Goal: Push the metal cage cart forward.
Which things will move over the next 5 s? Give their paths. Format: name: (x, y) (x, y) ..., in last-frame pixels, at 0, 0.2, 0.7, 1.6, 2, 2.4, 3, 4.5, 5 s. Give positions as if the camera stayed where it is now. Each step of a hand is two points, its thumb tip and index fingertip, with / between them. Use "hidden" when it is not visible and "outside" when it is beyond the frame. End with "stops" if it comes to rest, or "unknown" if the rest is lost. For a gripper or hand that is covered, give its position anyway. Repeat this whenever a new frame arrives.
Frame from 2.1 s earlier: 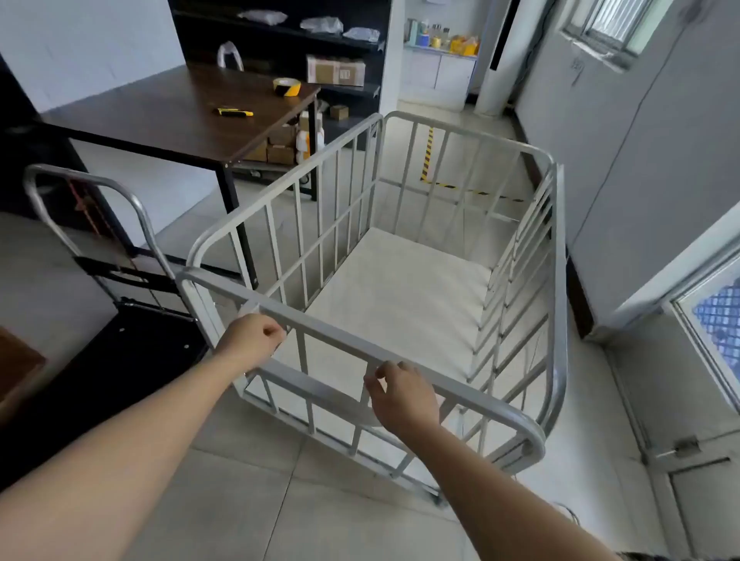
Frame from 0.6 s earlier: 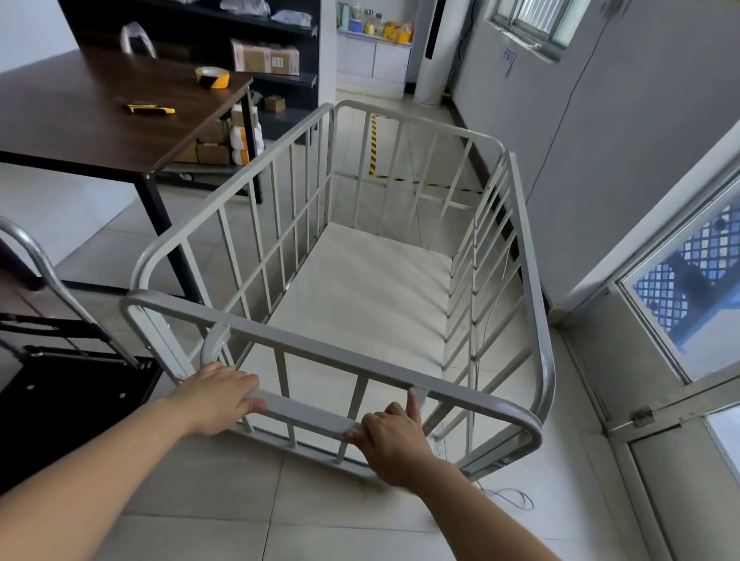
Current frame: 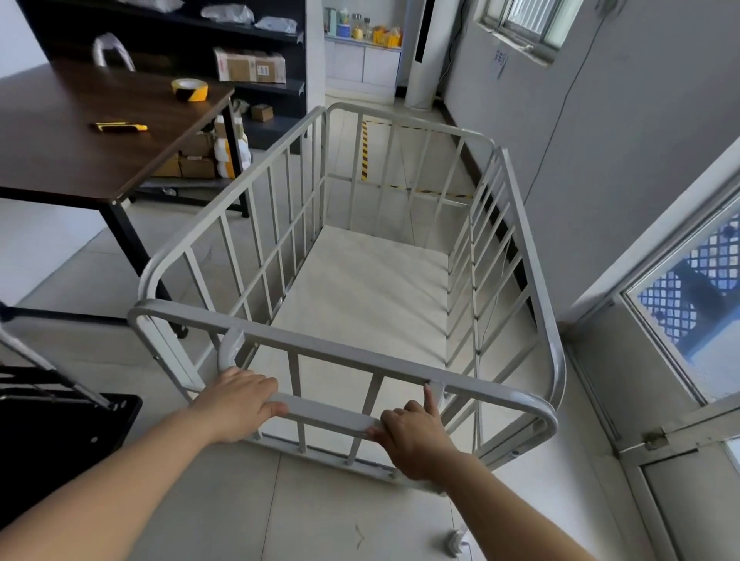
metal cage cart: (361, 297) (371, 280) (382, 251) (371, 196) (376, 176) (387, 157) (396, 140) (411, 102) (406, 90)
left hand: (290, 399)/(266, 401) (306, 373)/(284, 376) (333, 325)/(314, 329) (335, 252)/(319, 257) (337, 228)/(323, 233) (352, 204)/(339, 209) (369, 179)/(358, 185) (390, 130)/(382, 134) (389, 118)/(381, 122)
right hand: (371, 428)/(390, 433) (387, 392)/(393, 397) (403, 331)/(408, 344) (381, 248)/(396, 272) (381, 220)/(394, 248) (392, 197)/(402, 224) (405, 174)/(415, 196) (417, 125)/(424, 144) (414, 111)/(420, 129)

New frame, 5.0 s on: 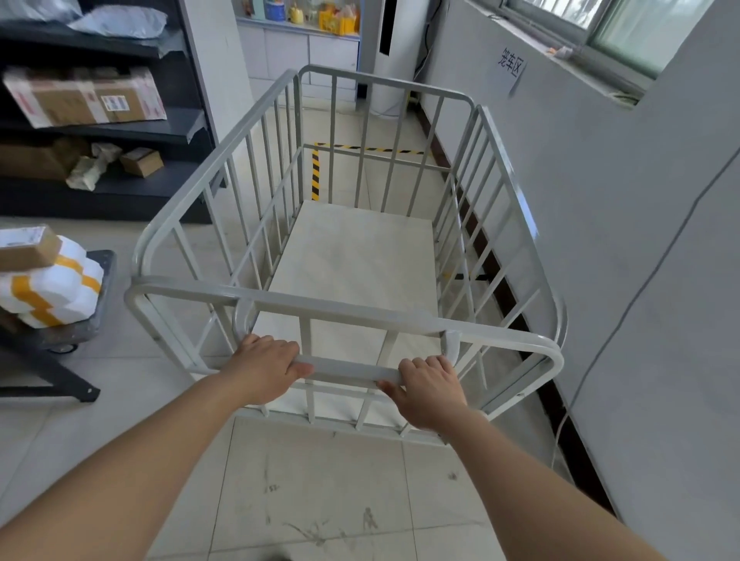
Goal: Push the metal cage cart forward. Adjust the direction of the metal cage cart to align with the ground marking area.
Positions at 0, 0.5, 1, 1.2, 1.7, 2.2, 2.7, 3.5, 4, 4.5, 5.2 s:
metal cage cart: (355, 266) (342, 211) (360, 175) (371, 163) (385, 140) (394, 119) (399, 105) (400, 91) (392, 81) (390, 78) (415, 86)
left hand: (311, 358)/(291, 367) (309, 284)/(292, 292) (328, 236)/(313, 245) (340, 221)/(326, 229) (359, 193)/(347, 200) (374, 166)/(361, 174) (376, 145)/(366, 150) (368, 123)/(359, 128) (361, 113)/(353, 117) (352, 106)/(344, 109) (420, 114)/(412, 118)
right hand: (381, 378)/(403, 375) (361, 295)/(387, 308) (377, 239)/(395, 258) (388, 220)/(403, 240) (405, 188)/(416, 209) (410, 167)/(423, 183) (410, 149)/(422, 162) (401, 122)/(410, 135) (392, 112)/(402, 126) (378, 106)/(383, 120) (450, 108)/(446, 111)

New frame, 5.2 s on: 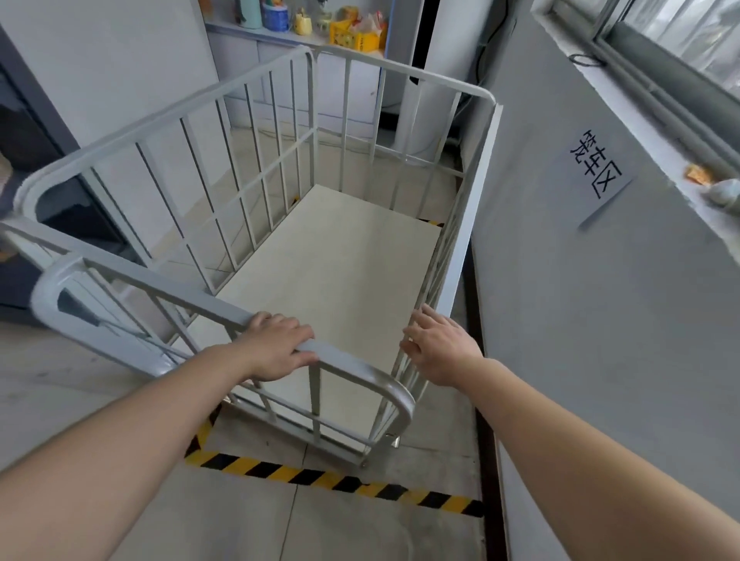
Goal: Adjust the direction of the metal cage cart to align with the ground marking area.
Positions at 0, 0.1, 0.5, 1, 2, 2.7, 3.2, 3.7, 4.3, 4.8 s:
metal cage cart: (326, 268) (332, 270) (333, 273) (340, 274) (337, 275) (337, 273) (337, 268) (336, 276) (331, 278) (343, 271)
left hand: (318, 351)/(312, 337) (317, 350)/(310, 340) (311, 357)/(296, 349) (313, 366)/(283, 351) (301, 361)/(284, 346) (308, 358)/(284, 343) (305, 355)/(287, 341) (311, 361)/(286, 350) (308, 360)/(285, 347) (334, 355)/(302, 343)
right hand: (400, 338)/(401, 324) (405, 343)/(405, 330) (395, 351)/(393, 331) (386, 363)/(390, 343) (386, 362)/(393, 342) (385, 358)/(392, 338) (386, 359)/(392, 338) (387, 361)/(393, 342) (386, 360)/(394, 342) (400, 356)/(406, 338)

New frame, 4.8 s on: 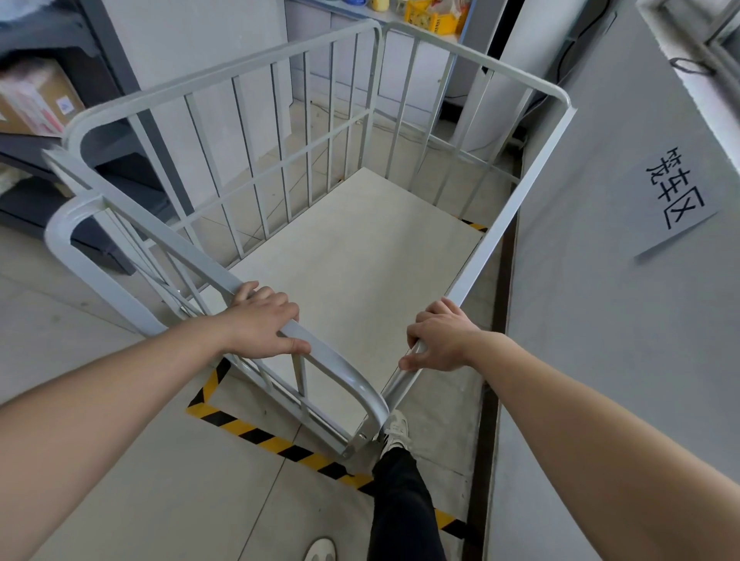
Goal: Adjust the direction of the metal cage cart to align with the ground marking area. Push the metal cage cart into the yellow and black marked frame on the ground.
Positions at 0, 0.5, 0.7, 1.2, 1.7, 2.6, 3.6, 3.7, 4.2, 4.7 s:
metal cage cart: (350, 259) (360, 255) (364, 251) (363, 253) (354, 258) (358, 244) (276, 211) (265, 205) (234, 172) (214, 140)
left hand: (318, 346)/(296, 325) (327, 337)/(307, 320) (328, 335)/(307, 320) (325, 337)/(307, 321) (321, 336)/(305, 320) (324, 336)/(306, 319) (213, 261)/(223, 248) (189, 248)/(202, 235) (161, 227)/(170, 219) (81, 163)/(95, 174)
right hand: (393, 360)/(406, 342) (402, 354)/(413, 337) (402, 355)/(413, 337) (401, 357)/(413, 339) (399, 358)/(411, 340) (399, 358)/(411, 340) (274, 299)/(299, 335) (257, 285)/(281, 322) (172, 225)/(194, 247) (95, 181)/(115, 197)

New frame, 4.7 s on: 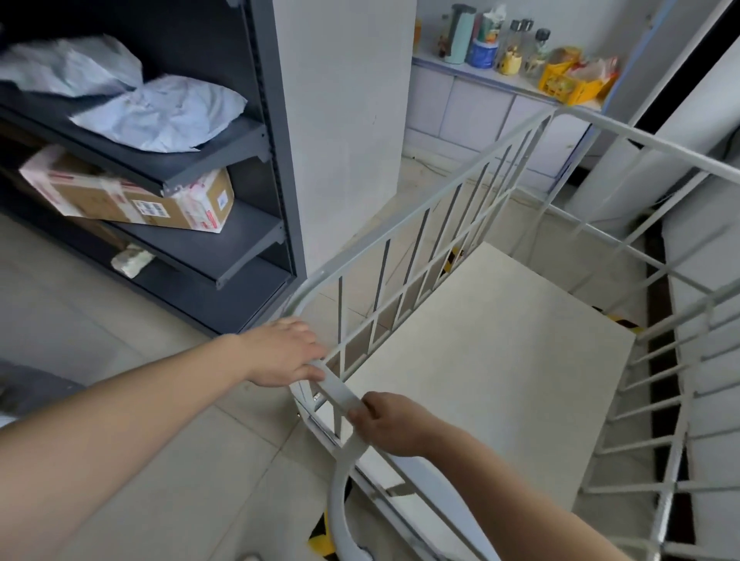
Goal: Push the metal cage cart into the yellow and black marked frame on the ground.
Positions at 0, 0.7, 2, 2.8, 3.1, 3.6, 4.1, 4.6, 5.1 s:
metal cage cart: (491, 353) (415, 295) (396, 261) (393, 263) (394, 262) (392, 275) (406, 274) stops
left hand: (330, 378)/(319, 362) (300, 309)/(320, 304) (311, 314)/(317, 309) (314, 313)/(319, 309) (311, 315)/(317, 312) (312, 314)/(316, 309) (310, 322)/(314, 317) stops
right hand: (347, 406)/(363, 421) (282, 320)/(287, 351) (284, 324)/(299, 363) (288, 321)/(306, 364) (285, 323)/(301, 366) (288, 327)/(306, 365) (286, 336)/(305, 377) stops

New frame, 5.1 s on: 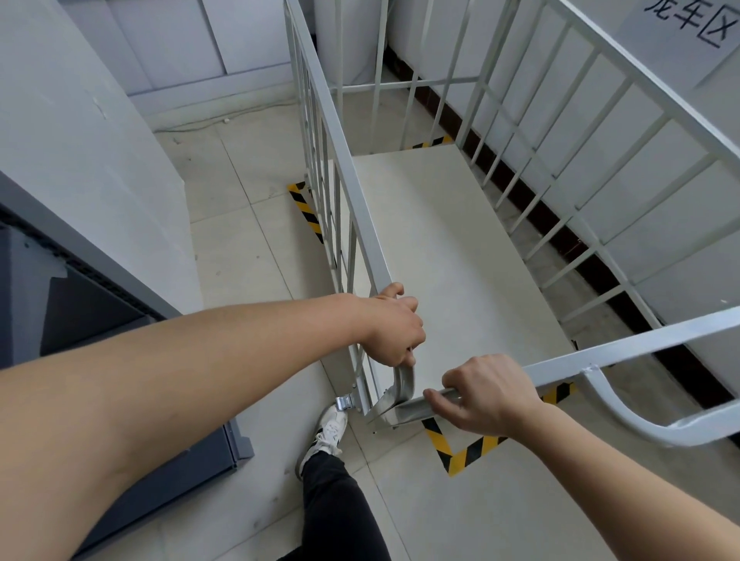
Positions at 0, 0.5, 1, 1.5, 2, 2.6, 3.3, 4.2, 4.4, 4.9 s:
metal cage cart: (451, 230) (448, 231) (456, 234) (450, 226) (456, 231) (456, 218) (455, 217) (447, 209) (450, 215) (448, 221)
right hand: (425, 386)/(471, 393) (424, 386)/(466, 393) (433, 382)/(467, 394) (431, 383)/(488, 391) (432, 384)/(486, 393) (430, 378)/(482, 393) (438, 376)/(482, 391) (426, 371)/(482, 382) stops

